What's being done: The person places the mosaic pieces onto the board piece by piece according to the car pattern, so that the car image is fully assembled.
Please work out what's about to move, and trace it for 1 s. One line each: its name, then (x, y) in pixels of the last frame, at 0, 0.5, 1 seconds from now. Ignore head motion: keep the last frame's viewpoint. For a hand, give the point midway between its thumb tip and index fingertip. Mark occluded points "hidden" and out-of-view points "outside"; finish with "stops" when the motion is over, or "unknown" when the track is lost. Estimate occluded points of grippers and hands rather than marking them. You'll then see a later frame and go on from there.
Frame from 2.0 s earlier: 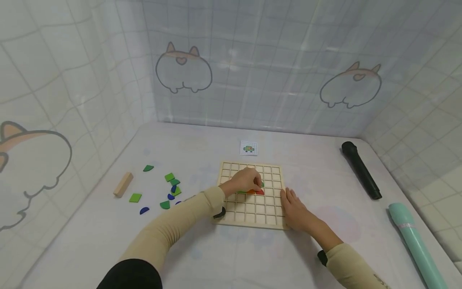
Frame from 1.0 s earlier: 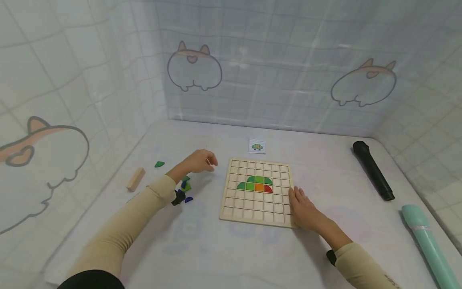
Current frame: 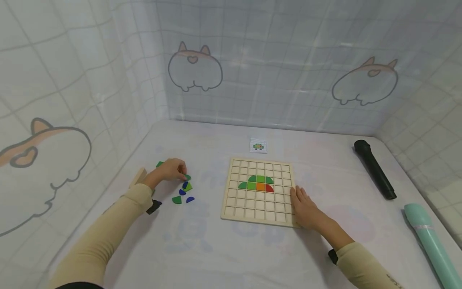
dark green quarter-circle piece: (188, 177) (216, 169) (262, 180)
left hand: (178, 178) (210, 167) (257, 178)

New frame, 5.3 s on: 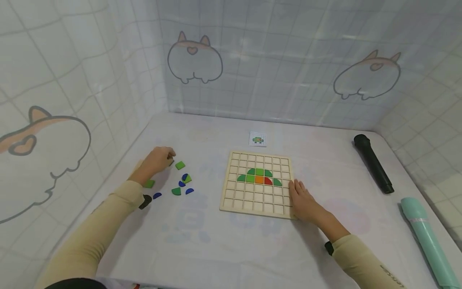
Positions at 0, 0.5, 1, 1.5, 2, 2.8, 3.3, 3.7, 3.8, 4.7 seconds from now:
dark green quarter-circle piece: (171, 159) (226, 170) (240, 185) stops
light green square piece: (180, 165) (180, 165) (180, 165) (180, 165) (180, 165) (180, 165) (180, 165) (182, 164) (182, 164) (224, 172)
left hand: (166, 158) (217, 170) (233, 185) (236, 186) (234, 185) (231, 190) (176, 166) (171, 165) (172, 165) (217, 175)

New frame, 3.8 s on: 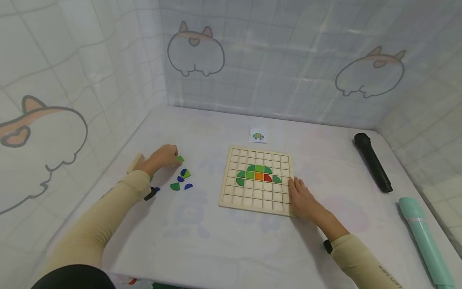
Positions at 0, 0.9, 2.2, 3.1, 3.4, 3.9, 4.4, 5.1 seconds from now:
light green square piece: (180, 159) (224, 168) (250, 183) stops
light green square piece: (187, 174) (187, 174) (187, 174) hidden hidden (187, 174) (186, 174) (226, 162)
left hand: (170, 161) (217, 171) (244, 187) (204, 172) (184, 175) (179, 174) (178, 177) (219, 165)

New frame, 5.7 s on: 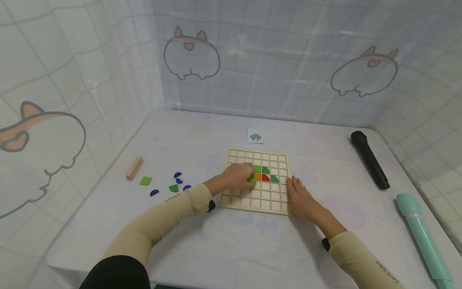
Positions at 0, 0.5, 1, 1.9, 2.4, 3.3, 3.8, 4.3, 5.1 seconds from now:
light green square piece: (146, 181) (146, 181) (146, 181) (146, 181) (146, 181) (155, 176) (212, 162) (263, 182) (266, 186)
left hand: (246, 184) (250, 188) (252, 188) (193, 167) (138, 183) (145, 181) (203, 166) (254, 183) (260, 188)

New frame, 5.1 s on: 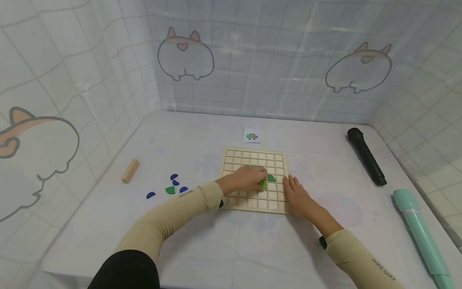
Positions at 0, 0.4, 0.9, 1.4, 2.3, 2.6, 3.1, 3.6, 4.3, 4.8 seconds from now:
dark green quarter-circle piece: (170, 190) (170, 190) (170, 190) (171, 190) (181, 181) (218, 170) (267, 181) (272, 184) stops
left hand: (257, 188) (234, 179) (182, 175) (164, 193) (173, 182) (209, 169) (259, 179) (266, 183) (265, 185) (244, 173)

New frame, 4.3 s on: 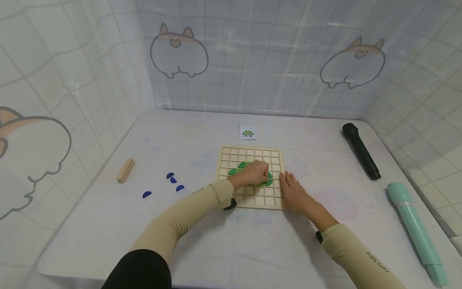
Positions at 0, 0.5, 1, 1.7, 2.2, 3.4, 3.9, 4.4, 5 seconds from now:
blue semicircle piece: (170, 175) (170, 175) (170, 174) (171, 172) (181, 164) (241, 186) stops
blue semicircle piece: (180, 188) (180, 188) (180, 188) (180, 188) (180, 188) (180, 188) (180, 188) (179, 185) (192, 180)
left hand: (262, 182) (241, 171) (184, 166) (160, 174) (172, 169) (232, 186) (198, 176) (171, 189) (173, 190)

